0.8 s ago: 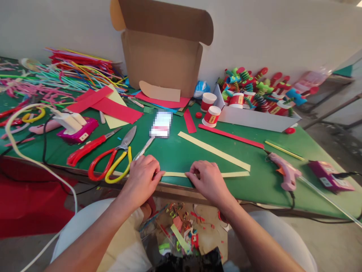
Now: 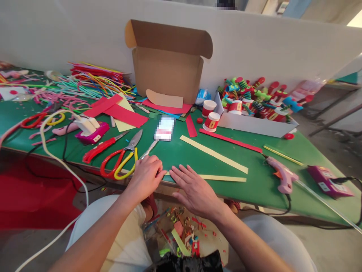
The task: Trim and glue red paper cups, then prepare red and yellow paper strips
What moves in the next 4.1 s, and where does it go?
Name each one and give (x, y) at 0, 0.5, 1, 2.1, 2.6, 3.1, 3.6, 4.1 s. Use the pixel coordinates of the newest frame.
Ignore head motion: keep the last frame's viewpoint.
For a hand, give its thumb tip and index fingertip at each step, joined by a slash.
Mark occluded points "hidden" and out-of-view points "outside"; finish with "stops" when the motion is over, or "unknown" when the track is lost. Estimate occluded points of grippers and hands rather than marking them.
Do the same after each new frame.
folded yellow paper strip: (204, 177) (204, 178) (208, 178) (199, 176) (199, 176) (200, 176) (192, 180) (193, 185)
left hand: (164, 169)/(161, 174) (187, 197)/(182, 173) (171, 196)/(166, 171) (224, 205)/(223, 178) (170, 196)/(168, 172) (162, 195)/(163, 173) (159, 194)/(163, 173) (160, 186)/(166, 182)
right hand: (173, 194)/(169, 173) (173, 197)/(167, 174) (169, 199)/(168, 173) (224, 201)/(219, 176) (225, 198)/(221, 175) (158, 205)/(165, 173) (216, 198)/(216, 177) (211, 198)/(212, 178)

